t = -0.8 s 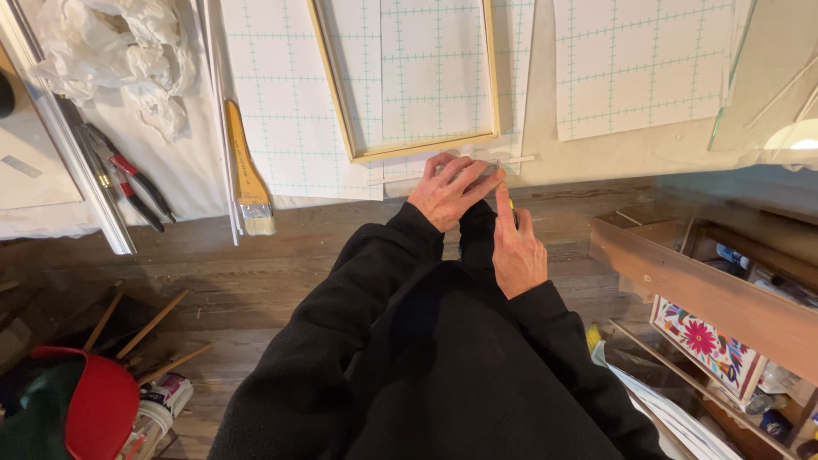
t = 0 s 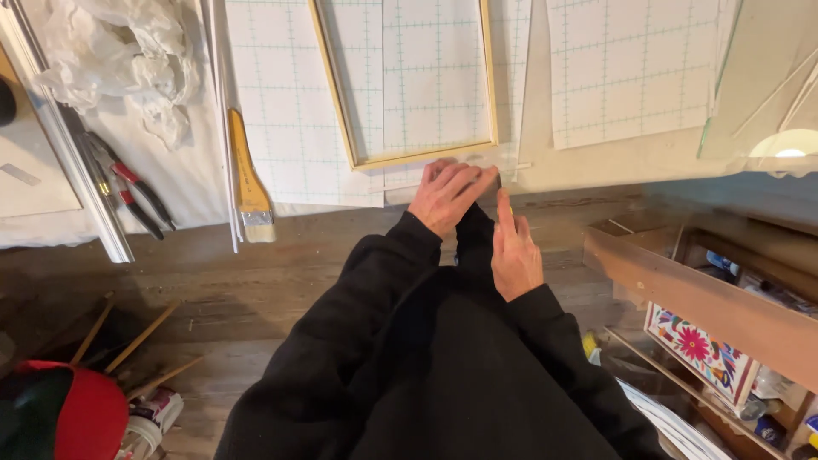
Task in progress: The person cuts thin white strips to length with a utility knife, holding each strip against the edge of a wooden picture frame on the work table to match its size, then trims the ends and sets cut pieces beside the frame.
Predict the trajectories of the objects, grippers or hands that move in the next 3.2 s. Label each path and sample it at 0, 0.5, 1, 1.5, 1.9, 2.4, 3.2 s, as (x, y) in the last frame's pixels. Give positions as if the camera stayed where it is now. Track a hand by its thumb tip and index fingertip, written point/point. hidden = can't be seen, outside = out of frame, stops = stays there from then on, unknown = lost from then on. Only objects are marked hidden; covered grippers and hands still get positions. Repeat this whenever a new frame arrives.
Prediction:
yellow and black utility knife: (504, 201) (549, 205) (510, 233) (342, 436) (352, 442) (281, 309) (697, 157)
thin white strip: (447, 178) (453, 188) (421, 288) (335, 456) outside outside (295, 369)
left hand: (473, 190)/(491, 166) (479, 195)/(485, 185) (456, 278)/(446, 268) (340, 458)/(331, 455) outside outside (295, 379)/(298, 362)
right hand: (497, 229)/(505, 193) (518, 216)/(578, 157) (476, 261)/(475, 190) (341, 458)/(333, 450) (360, 457)/(354, 449) (293, 315)/(271, 308) (672, 183)/(726, 130)

